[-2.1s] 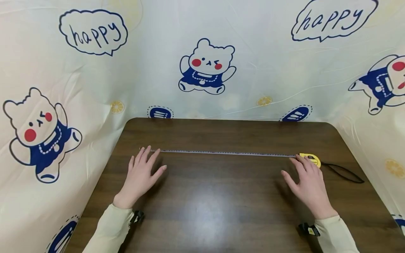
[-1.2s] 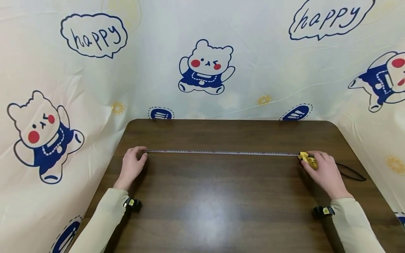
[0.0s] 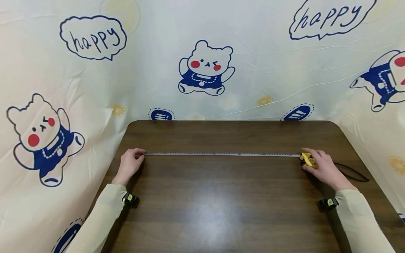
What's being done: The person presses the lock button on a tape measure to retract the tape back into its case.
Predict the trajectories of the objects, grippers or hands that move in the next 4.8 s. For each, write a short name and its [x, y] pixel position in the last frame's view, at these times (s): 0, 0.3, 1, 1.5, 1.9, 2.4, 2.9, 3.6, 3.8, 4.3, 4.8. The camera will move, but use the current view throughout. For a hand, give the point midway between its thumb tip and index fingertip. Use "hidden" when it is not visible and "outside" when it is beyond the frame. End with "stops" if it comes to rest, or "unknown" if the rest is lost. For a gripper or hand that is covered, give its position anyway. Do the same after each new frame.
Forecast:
yellow tape measure: [310, 160] [309, 161] [316, 162] [318, 162] [318, 162] [316, 164] [312, 164] [304, 163] [302, 163] [298, 163] [293, 163]
left hand: [137, 154] [136, 155] [135, 154] [136, 155] [135, 157] [137, 156] [143, 157] [148, 157] [150, 156] [154, 156] [156, 155]
right hand: [298, 159] [298, 161] [303, 166] [306, 168] [307, 170] [305, 164] [301, 162] [294, 161] [292, 160] [288, 160] [283, 161]

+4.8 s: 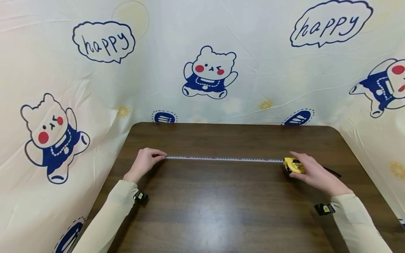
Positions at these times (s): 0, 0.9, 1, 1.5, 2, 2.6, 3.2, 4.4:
yellow tape measure: [294, 166] [286, 165] [285, 165] [280, 165] [276, 165] [272, 165] [267, 165] [257, 166]
left hand: [159, 156] [165, 156] [166, 156] [169, 156] [173, 156] [178, 156] [181, 157] [190, 158]
right hand: [284, 164] [276, 165] [275, 165] [270, 165] [267, 165] [262, 165] [257, 165] [247, 165]

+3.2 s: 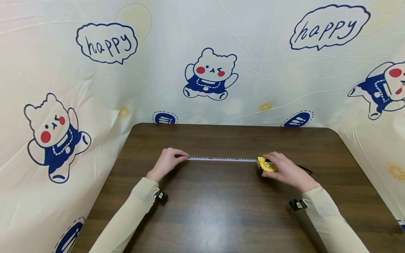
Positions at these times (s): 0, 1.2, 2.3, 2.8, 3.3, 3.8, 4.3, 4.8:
yellow tape measure: [267, 166] [257, 166] [251, 167] [249, 167] [247, 167] [243, 168] [241, 170] [238, 173]
left hand: [182, 158] [191, 158] [199, 159] [202, 160] [207, 161] [213, 162] [218, 165] [221, 167]
right hand: [257, 165] [248, 166] [241, 167] [239, 167] [237, 167] [233, 169] [231, 171] [229, 174]

